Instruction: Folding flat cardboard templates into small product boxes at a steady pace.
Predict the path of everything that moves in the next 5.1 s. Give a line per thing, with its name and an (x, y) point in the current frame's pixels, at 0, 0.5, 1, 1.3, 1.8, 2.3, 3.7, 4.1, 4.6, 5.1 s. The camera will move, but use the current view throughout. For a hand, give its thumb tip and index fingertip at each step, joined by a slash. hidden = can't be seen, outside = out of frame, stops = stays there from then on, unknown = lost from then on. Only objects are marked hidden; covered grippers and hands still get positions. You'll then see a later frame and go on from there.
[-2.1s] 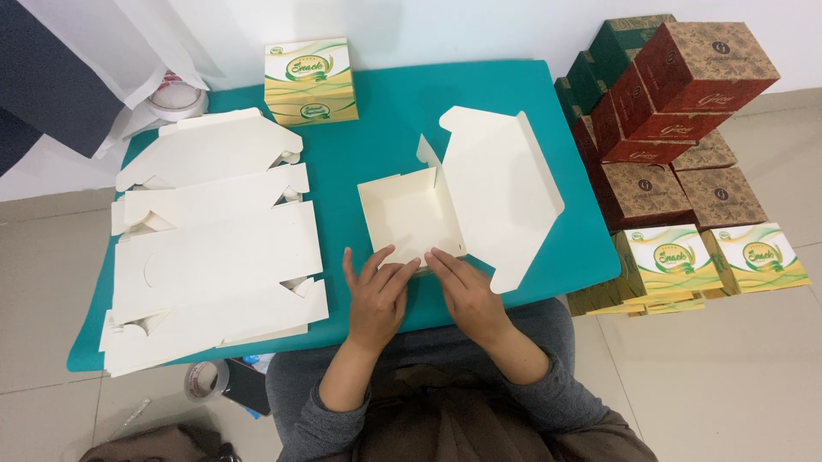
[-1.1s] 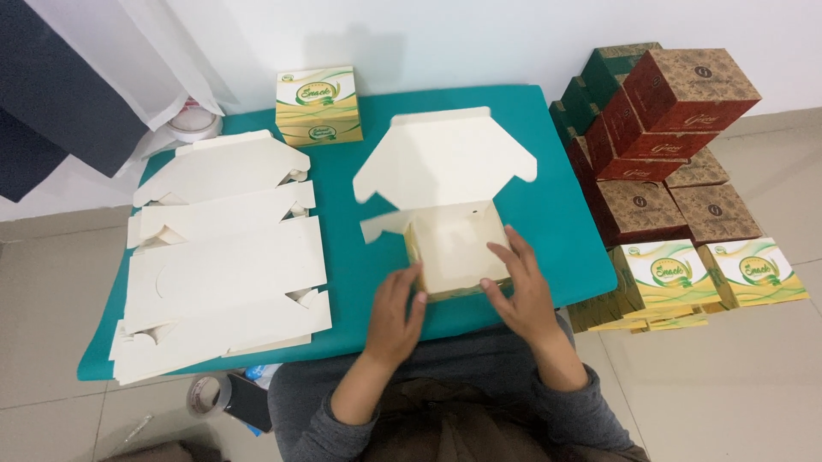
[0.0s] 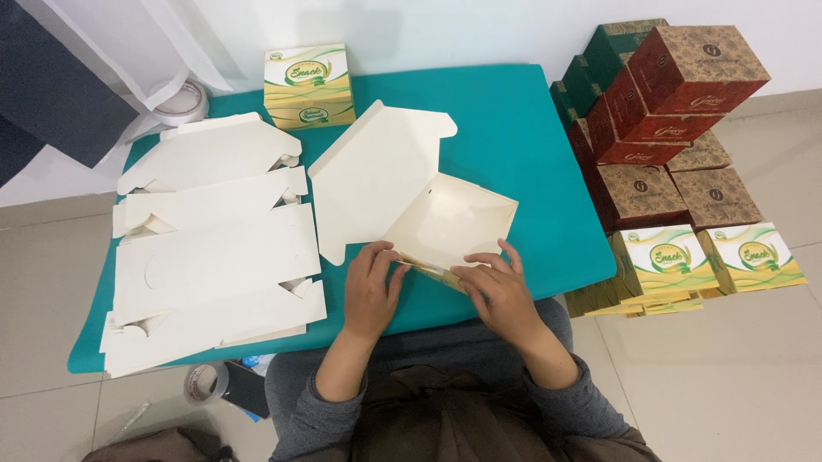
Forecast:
yellow and white cardboard snack box: (425, 212) (426, 214) (428, 211) (430, 211) (434, 205) (428, 198) (412, 202) (411, 210) (415, 212) (402, 210)
left hand: (408, 264)/(400, 259) (430, 273)/(433, 259) (431, 268)/(437, 264) (433, 271)/(434, 271) (445, 295)/(433, 266) (397, 260)/(400, 241) (422, 268)/(438, 258) (425, 236)/(455, 242) (445, 234)/(441, 256) (395, 242)/(403, 237)
right hand: (461, 279)/(451, 272) (460, 279)/(450, 270) (454, 280)/(445, 268) (463, 286)/(464, 276) (503, 263)/(499, 250) (418, 331)/(399, 302) (433, 231)/(430, 257) (443, 240)/(436, 268) (451, 259)/(440, 285) (447, 262)/(452, 250)

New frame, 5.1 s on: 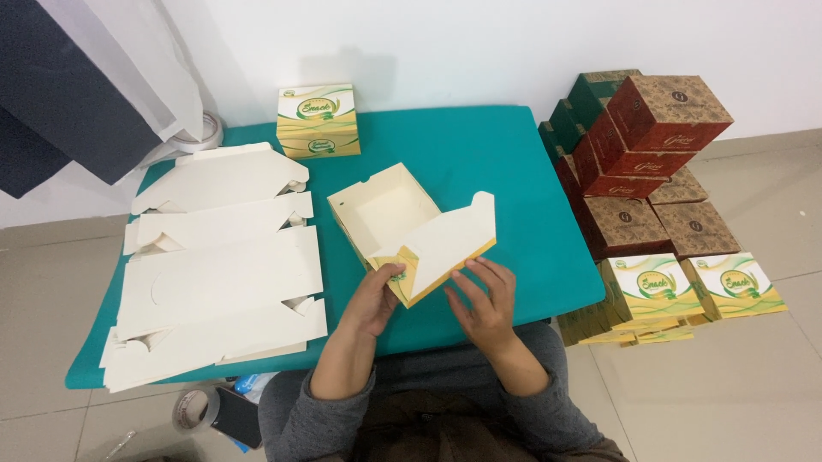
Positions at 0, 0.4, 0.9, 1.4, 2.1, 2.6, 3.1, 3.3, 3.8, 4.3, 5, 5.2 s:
yellow and white cardboard snack box: (405, 235) (406, 235) (400, 231) (406, 234) (400, 245) (399, 246) (402, 244) (406, 244) (410, 243) (402, 241) (389, 245) (381, 245)
left hand: (398, 266)/(404, 262) (360, 275)/(391, 299) (399, 288)/(407, 283) (383, 290)/(394, 286) (371, 283)/(385, 276) (379, 292)/(394, 290) (378, 297)/(394, 299) (383, 297)/(393, 307) (395, 300)/(398, 309) (334, 276)/(305, 245) (367, 259)/(317, 228) (334, 244)/(306, 219)
right hand: (447, 283)/(452, 270) (436, 275)/(434, 276) (412, 284)/(405, 281) (463, 270)/(463, 269) (456, 290)/(448, 285) (426, 268)/(445, 248) (396, 297)/(390, 284) (411, 291)/(402, 282) (410, 290)/(404, 283) (391, 292)/(401, 279) (410, 341)/(412, 296) (447, 270)/(450, 242)

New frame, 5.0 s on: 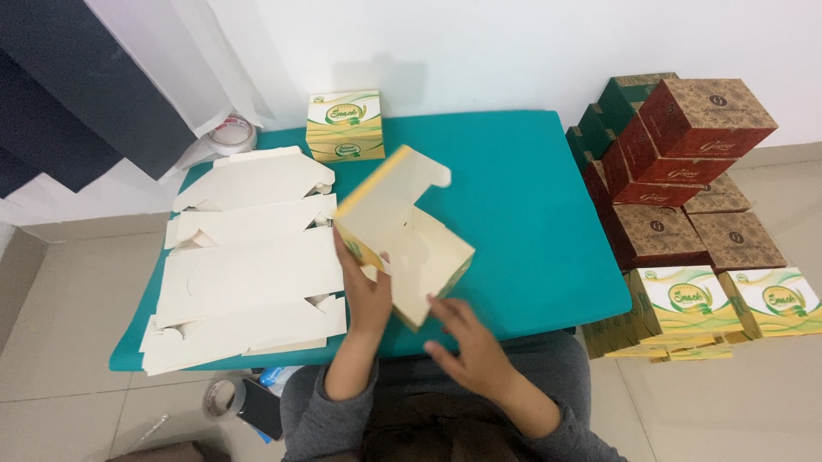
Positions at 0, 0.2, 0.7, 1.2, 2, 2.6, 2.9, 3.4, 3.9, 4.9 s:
yellow and white cardboard snack box: (407, 244) (399, 243) (411, 243) (409, 257) (414, 278) (412, 270) (413, 274) (413, 277) stops
left hand: (386, 256)/(337, 225) (353, 241)/(327, 216) (364, 258)/(351, 225) (349, 257)/(339, 230) (364, 283)/(352, 255) (365, 282)/(348, 250) (365, 281)/(343, 247) (367, 268)/(346, 242) (346, 280)/(344, 272) (359, 287)/(356, 278)
right hand: (426, 339)/(429, 295) (465, 270)/(468, 242) (457, 199)/(460, 167) (475, 238)/(476, 219) (471, 258)/(478, 233) (463, 275)/(456, 252) (465, 275)/(452, 257) (462, 278)/(451, 258) (473, 271)/(481, 250) (452, 282)/(461, 253)

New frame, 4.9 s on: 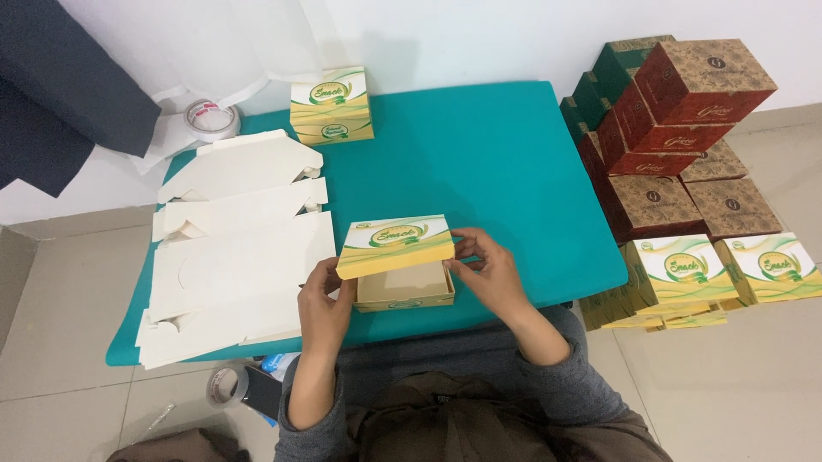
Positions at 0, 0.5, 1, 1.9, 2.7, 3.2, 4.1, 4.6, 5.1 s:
yellow and white cardboard snack box: (399, 259) (399, 260) (423, 252) (448, 248) (452, 249) (448, 243) (422, 241) stops
left hand: (352, 272)/(348, 262) (350, 272)/(346, 260) (384, 287)/(371, 264) (393, 267)/(396, 247) (399, 274)/(396, 254) (422, 306)/(412, 269) (455, 288)/(454, 263) (442, 285)/(445, 270) (376, 287)/(383, 279)
right hand: (446, 262)/(454, 233) (450, 275)/(455, 234) (476, 241)/(464, 217) (430, 283)/(436, 280) (437, 293)/(441, 287) (440, 297)/(446, 288) (472, 233)/(477, 229) (471, 248)/(473, 232) (474, 247)/(471, 210)

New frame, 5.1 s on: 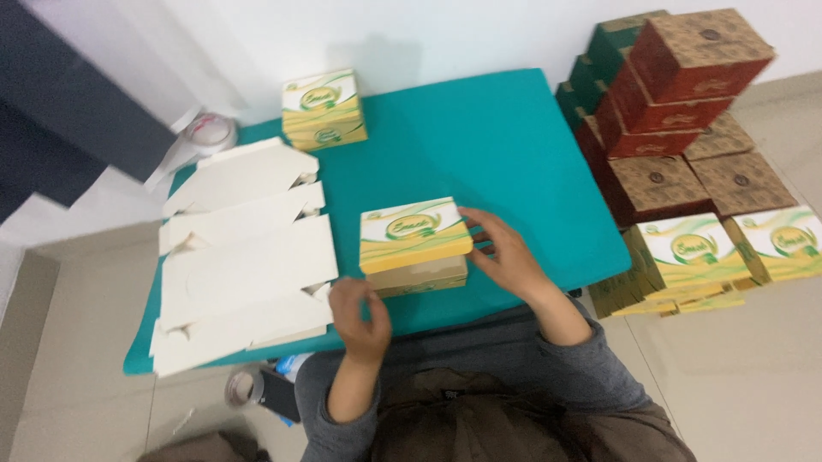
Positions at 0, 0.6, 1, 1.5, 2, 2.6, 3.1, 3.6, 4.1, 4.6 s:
yellow and white cardboard snack box: (414, 244) (415, 250) (427, 249) (434, 244) (434, 241) (430, 243) (428, 243) (435, 248) (432, 248) (423, 250)
left hand: (370, 292)/(376, 284) (356, 282)/(343, 251) (383, 280)/(364, 254) (391, 280)/(376, 259) (386, 278)/(377, 261) (386, 275)/(375, 263) (384, 278)/(371, 259) (386, 278)/(369, 250) (383, 274)/(366, 249) (378, 277)/(367, 247)
right hand: (465, 247)/(460, 210) (462, 238)/(452, 206) (459, 259)/(480, 227) (398, 291)/(405, 273) (403, 283)/(409, 284) (397, 285)/(400, 280) (391, 290)/(395, 285) (480, 219)/(479, 211) (469, 226)/(471, 225) (465, 215)/(465, 228)

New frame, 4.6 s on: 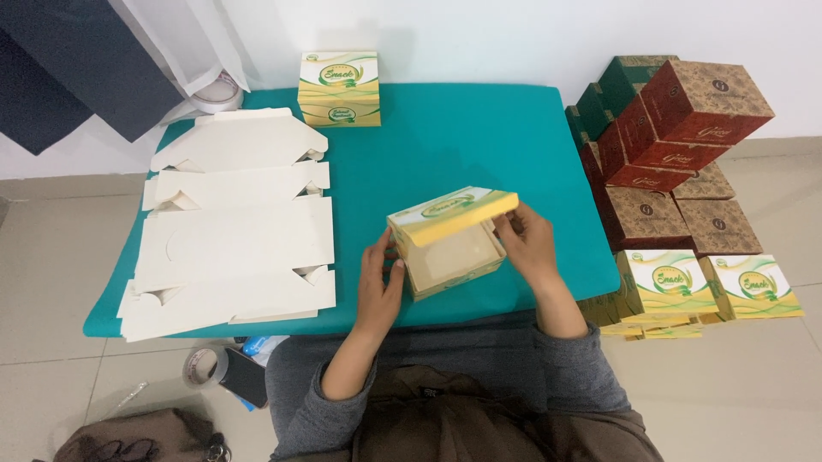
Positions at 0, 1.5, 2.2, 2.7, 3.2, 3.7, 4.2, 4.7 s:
yellow and white cardboard snack box: (448, 239) (439, 228) (430, 229) (430, 227) (440, 227) stops
left hand: (399, 258)/(390, 227) (388, 241)/(374, 216) (383, 246)/(380, 217) (375, 245)/(375, 221) (389, 248)/(381, 224) (391, 248)/(387, 231) (387, 226)/(389, 199) (394, 235)/(384, 209)
right hand: (496, 210)/(492, 224) (492, 240)/(485, 203) (484, 234)/(490, 202) (489, 244)/(490, 208) (492, 241)/(493, 205) (491, 243)/(491, 206) (476, 259)/(480, 213) (483, 243)/(480, 203)

